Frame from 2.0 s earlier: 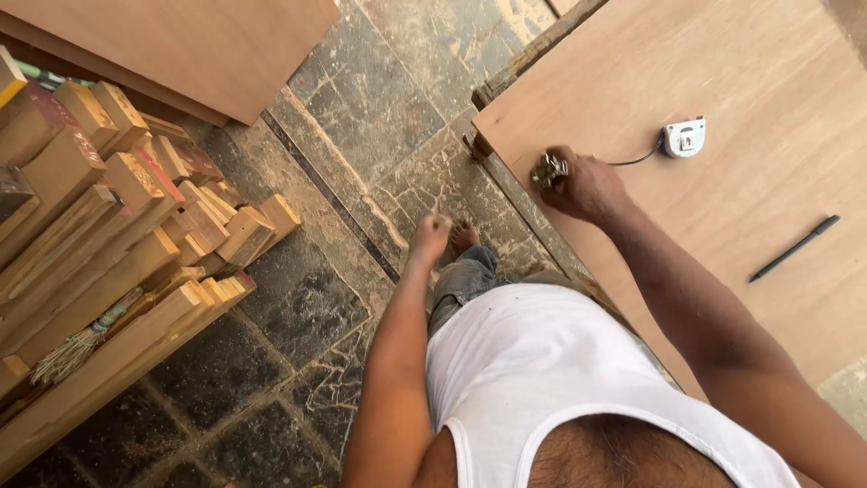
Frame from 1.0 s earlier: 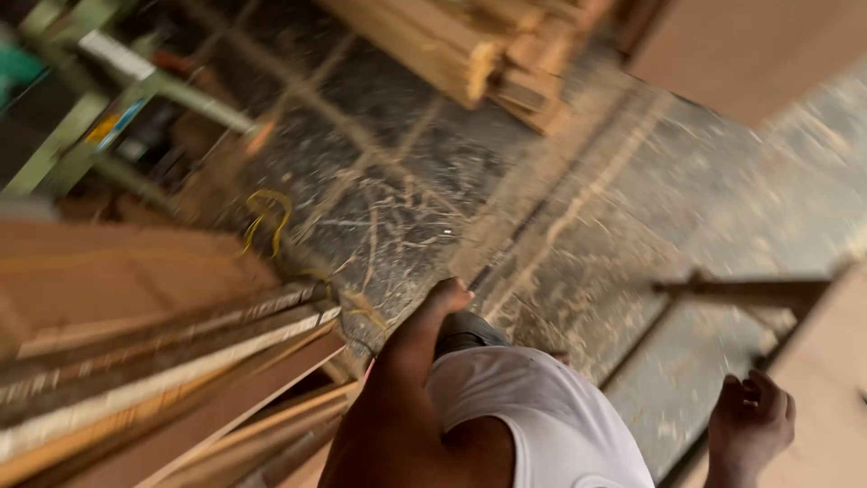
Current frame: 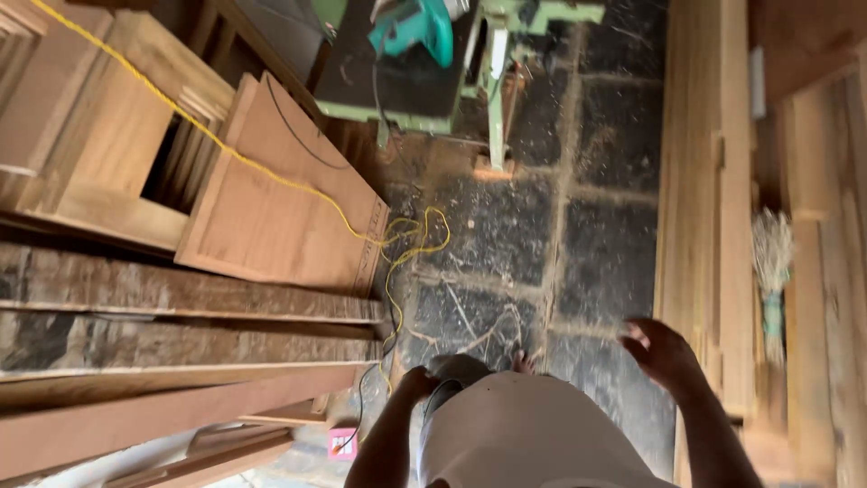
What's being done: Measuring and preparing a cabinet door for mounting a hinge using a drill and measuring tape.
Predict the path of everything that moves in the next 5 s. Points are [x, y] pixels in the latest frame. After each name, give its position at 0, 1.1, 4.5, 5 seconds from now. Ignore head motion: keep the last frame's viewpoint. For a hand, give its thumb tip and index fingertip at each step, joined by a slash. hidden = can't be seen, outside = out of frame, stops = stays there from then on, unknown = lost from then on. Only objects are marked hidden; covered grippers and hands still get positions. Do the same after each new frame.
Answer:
blue electric drill: hidden outside [364, 305] [367, 373]
left hand: [441, 374]/[431, 374] [439, 82]/[420, 106] [371, 362]/[362, 360] [358, 448]/[350, 422]
right hand: [623, 338]/[628, 321] outside outside unknown

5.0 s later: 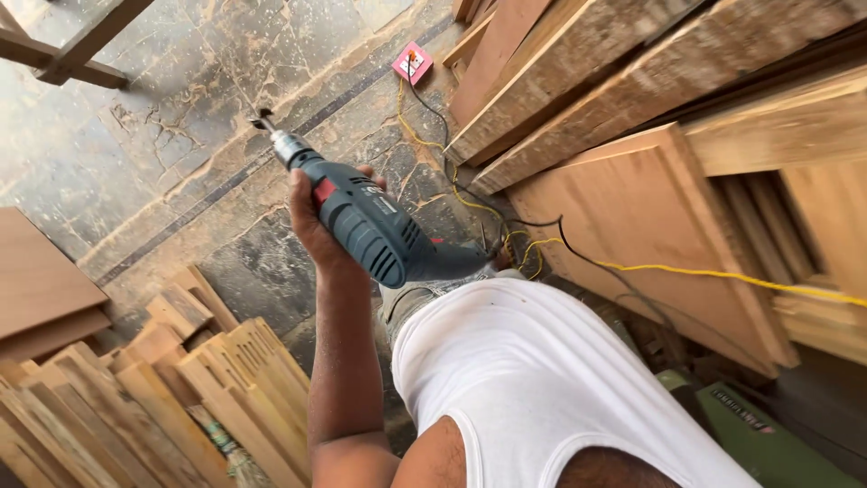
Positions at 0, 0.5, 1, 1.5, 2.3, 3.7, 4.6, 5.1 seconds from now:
blue electric drill: [359, 224] [171, 173] [239, 98] [305, 130] [302, 109] [305, 102] [309, 96] [315, 111]
pink extension socket box: [412, 62] [412, 62] [412, 62] [412, 62] [412, 62] [417, 68] [346, 96] [340, 90]
orange electric plug: [412, 56] [412, 56] [412, 56] [412, 56] [412, 56] hidden [351, 110] [352, 106]
black power plug with cord: hidden hidden [412, 98] [403, 78] [421, 74] hidden [356, 102] [350, 102]
left hand: [290, 174]/[339, 166] [109, 121]/[156, 122] [210, 58]/[243, 68] [310, 114]/[317, 125] [306, 94]/[315, 108] [309, 88]/[317, 103] [315, 91]/[321, 92] [322, 104]/[334, 104]

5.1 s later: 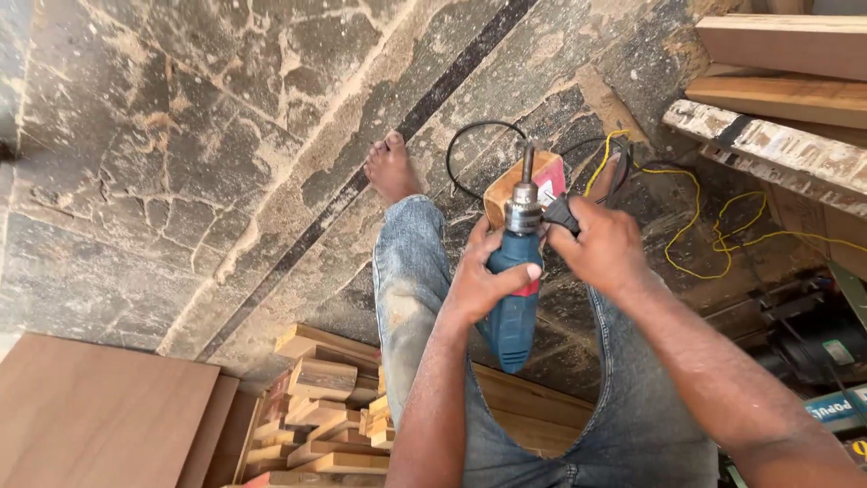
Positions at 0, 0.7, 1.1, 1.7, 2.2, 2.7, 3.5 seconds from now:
blue electric drill: [515, 287] [500, 275] [512, 267] [518, 260] [518, 255] [521, 250] [507, 168]
pink extension socket box: [528, 188] [509, 190] [524, 177] [527, 168] [518, 163] [513, 162] outside
orange electric plug: [541, 188] [563, 202] [583, 203] [568, 206] [563, 195] [556, 194] [645, 54]
black power plug with cord: [561, 213] [590, 199] [608, 191] [590, 190] [592, 178] [578, 175] [687, 44]
left hand: [533, 276]/[529, 233] [521, 262]/[493, 216] [534, 268]/[518, 211] [542, 271]/[523, 208] [543, 267]/[518, 207] [544, 263]/[521, 206] [519, 131]/[500, 114]
right hand: [551, 225]/[569, 215] [579, 221]/[599, 215] [595, 205]/[590, 216] [582, 201]/[578, 217] [574, 190]/[569, 205] [568, 183]/[563, 197] [664, 47]/[661, 46]

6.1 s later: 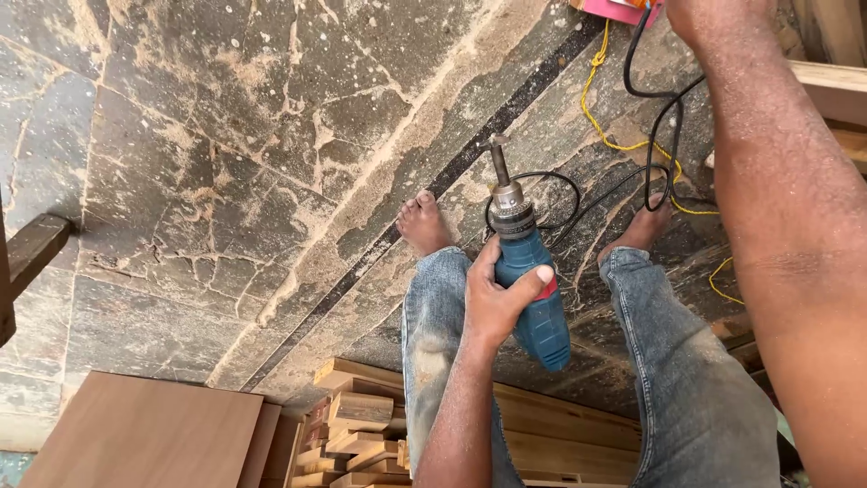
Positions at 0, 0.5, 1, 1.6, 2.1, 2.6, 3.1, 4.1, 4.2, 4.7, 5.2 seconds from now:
blue electric drill: [531, 287] [522, 287] [533, 301] outside hidden hidden hidden hidden hidden hidden hidden
left hand: [546, 271]/[530, 240] [535, 274]/[518, 243] [534, 280]/[522, 245] outside unknown

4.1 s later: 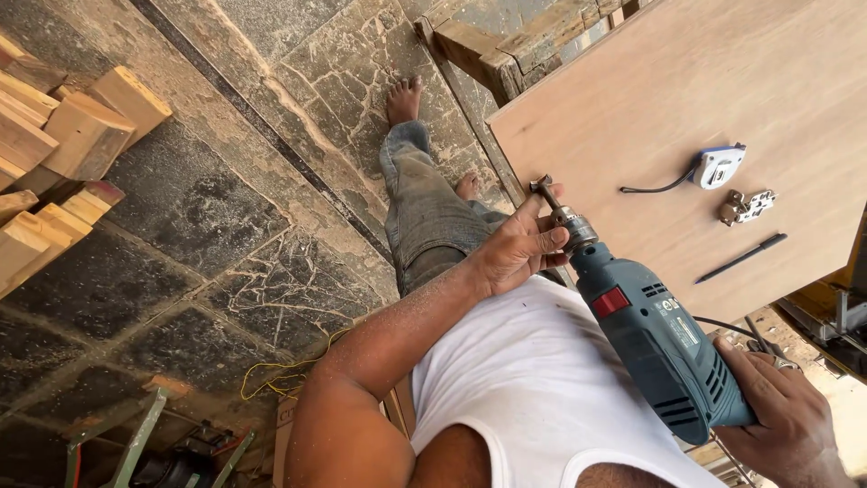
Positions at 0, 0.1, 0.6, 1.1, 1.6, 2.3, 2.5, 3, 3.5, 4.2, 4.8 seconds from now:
blue electric drill: [643, 335] [646, 335] [658, 337] [655, 331] [689, 264] [617, 163] [644, 173] [610, 293] [646, 345] [665, 380] [663, 380]
left hand: [561, 232]/[560, 187] [562, 230]/[559, 186] [562, 226]/[554, 191] [555, 222]/[557, 187] [534, 203]/[540, 203] [504, 156]/[519, 134] [508, 156]/[519, 136] [546, 204]/[558, 201] [656, 304]/[668, 271] [679, 340]/[706, 311] [676, 346]/[712, 316]
right hand: [719, 416]/[727, 342] [721, 415]/[730, 340] [743, 427]/[750, 345] [740, 422]/[751, 336] [760, 349]/[771, 266] [720, 279]/[727, 230] [735, 301]/[753, 243] [644, 332]/[653, 289] [656, 347]/[680, 335] [667, 367]/[694, 370] [664, 366]/[688, 369]

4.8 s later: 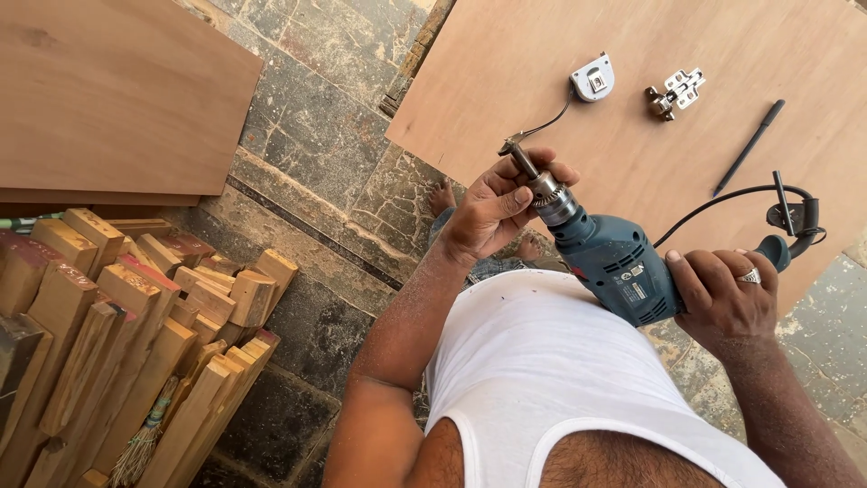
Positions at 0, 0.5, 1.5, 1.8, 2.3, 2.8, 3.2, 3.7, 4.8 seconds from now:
blue electric drill: [614, 263] [615, 264] [656, 260] [677, 278] [701, 387] [747, 463] [726, 469] [740, 483] [690, 465]
left hand: [530, 192]/[549, 155] [546, 180]/[550, 160] [541, 153]/[560, 133] [572, 160]/[586, 150] [705, 279]/[718, 265] [786, 421]/[841, 405] [783, 446]/[835, 449] [809, 407]/[806, 388] [776, 472]/[803, 453]
right hand: [673, 277]/[673, 256] [675, 294]/[669, 248] [654, 335]/[660, 293] [661, 356]/[664, 325] [681, 447]/[691, 413] [664, 476]/[691, 442] [640, 470]/[668, 442] outside/[672, 484] outside/[612, 454]

